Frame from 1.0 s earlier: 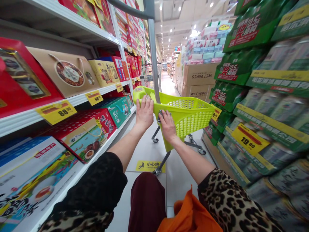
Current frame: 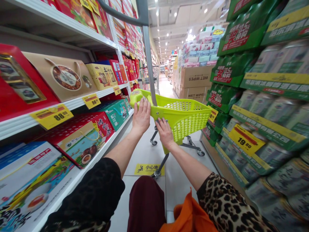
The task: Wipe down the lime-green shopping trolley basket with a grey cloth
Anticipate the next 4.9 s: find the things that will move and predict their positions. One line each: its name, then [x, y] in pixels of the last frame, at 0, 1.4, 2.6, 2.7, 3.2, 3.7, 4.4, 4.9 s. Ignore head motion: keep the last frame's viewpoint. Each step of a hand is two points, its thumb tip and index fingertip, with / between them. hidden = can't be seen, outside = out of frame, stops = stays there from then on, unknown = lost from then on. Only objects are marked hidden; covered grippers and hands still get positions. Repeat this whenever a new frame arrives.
grey cloth: [159, 123] [157, 118] [160, 121] [157, 116] [161, 120] [155, 106] [160, 108] [167, 109]
left hand: [148, 115]/[150, 102] [148, 116]/[151, 103] [147, 118]/[152, 106] [147, 118]/[152, 106] [147, 118]/[152, 106] [146, 118]/[152, 106] [146, 119]/[151, 106] [141, 115]/[146, 101]
right hand: [161, 129]/[155, 122] [159, 122]/[154, 114] [163, 125]/[158, 117] [161, 119]/[156, 111] [165, 125]/[160, 116] [158, 109]/[155, 99] [163, 111]/[159, 102] [170, 114]/[167, 104]

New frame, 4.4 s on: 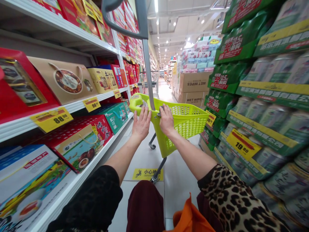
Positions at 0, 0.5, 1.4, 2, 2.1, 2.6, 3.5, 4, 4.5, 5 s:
lime-green shopping trolley: [172, 124] [171, 123] [172, 125] [171, 125] [172, 125] [171, 125] [169, 126] [167, 126] [166, 123] [165, 123]
grey cloth: [160, 113] [167, 114] [159, 129] [156, 125] [157, 126] [156, 122] [153, 80] [153, 106] [156, 92] [152, 78]
left hand: [146, 123]/[152, 111] [142, 119]/[147, 106] [144, 123]/[149, 111] [144, 123]/[149, 112] [143, 123]/[149, 112] [139, 120]/[144, 107] [141, 121]/[144, 108] [139, 123]/[141, 110] [147, 120]/[148, 106] [148, 118]/[147, 103]
right hand: [163, 116]/[159, 107] [170, 118]/[167, 109] [161, 134]/[156, 127] [160, 131]/[154, 124] [160, 131]/[154, 124] [159, 125]/[153, 118] [149, 91]/[139, 83] [149, 116]/[142, 111] [153, 102]/[144, 96] [146, 92]/[136, 84]

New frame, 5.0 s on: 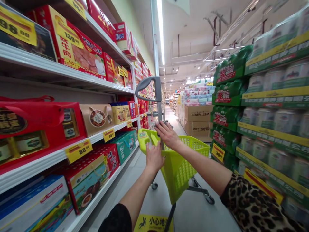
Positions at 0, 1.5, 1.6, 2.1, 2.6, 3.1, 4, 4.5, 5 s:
grey cloth: [165, 125] [156, 107] [157, 97] [158, 117] [159, 127] [159, 121] [160, 129] [159, 126] [159, 134]
left hand: [161, 156]/[160, 142] [156, 141]/[154, 129] [157, 141]/[154, 129] [158, 149]/[154, 140] [156, 154]/[151, 140] [153, 151]/[148, 138] [155, 153]/[148, 141] stops
right hand: [161, 135]/[154, 129] [154, 116]/[145, 111] [153, 107]/[145, 100] [153, 128]/[146, 123] [155, 136]/[148, 130] [152, 129]/[145, 124] [154, 137]/[148, 131] [154, 134]/[149, 127] [155, 144]/[149, 137]

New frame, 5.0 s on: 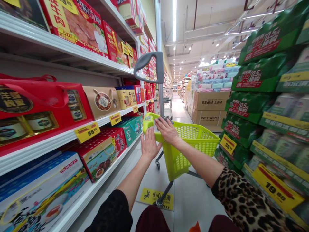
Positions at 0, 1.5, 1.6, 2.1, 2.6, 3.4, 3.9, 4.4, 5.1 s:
grey cloth: [166, 121] [167, 102] [167, 103] [167, 124] [166, 121] [166, 123] [166, 106] [166, 124] [167, 127]
right hand: [160, 130]/[154, 123] [161, 112]/[153, 104] [160, 112]/[153, 104] [161, 133]/[155, 126] [161, 130]/[155, 124] [161, 133]/[154, 126] [160, 115]/[153, 108] [161, 134]/[154, 128] [162, 137]/[156, 131]

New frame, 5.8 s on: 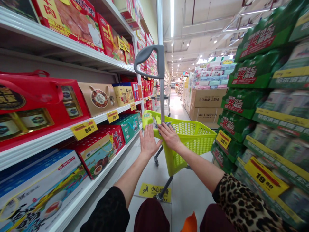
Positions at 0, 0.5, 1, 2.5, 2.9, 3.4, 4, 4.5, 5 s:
lime-green shopping trolley: [178, 142] [184, 140] [185, 135] [180, 134] [178, 134] stops
grey cloth: [167, 126] [180, 127] [189, 125] [205, 121] [201, 122] [193, 123] [193, 122] [196, 125] [204, 125]
left hand: [160, 138]/[152, 125] [174, 142]/[167, 125] [175, 138]/[175, 124] [190, 138]/[190, 123] [179, 134]/[176, 120] [177, 135]/[176, 121] [178, 136]/[178, 122] stops
right hand: [163, 135]/[157, 129] [178, 134]/[172, 127] [190, 130]/[185, 122] [206, 127]/[203, 118] [202, 126]/[199, 119] [193, 128]/[188, 122] [193, 127]/[187, 121] [187, 127]/[184, 119] [195, 126]/[193, 118]

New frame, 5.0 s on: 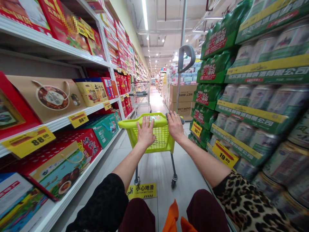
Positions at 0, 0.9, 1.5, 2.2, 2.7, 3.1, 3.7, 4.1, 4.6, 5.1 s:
grey cloth: [178, 119] [163, 117] [167, 118] [157, 118] [154, 118] [160, 115] [157, 117] [158, 118] [158, 119] [160, 115]
left hand: [154, 135]/[153, 119] [151, 135]/[152, 119] [152, 135]/[152, 119] [146, 134]/[146, 119] [141, 136]/[139, 120] [138, 136]/[138, 120] [135, 137]/[135, 122] [135, 137]/[135, 122] [137, 137]/[137, 122] [134, 137]/[133, 123]
right hand: [170, 121]/[168, 114] [163, 123]/[158, 117] [164, 123]/[160, 116] [150, 122]/[145, 117] [146, 122]/[143, 117] [159, 121]/[156, 115] [156, 124]/[152, 117] unknown

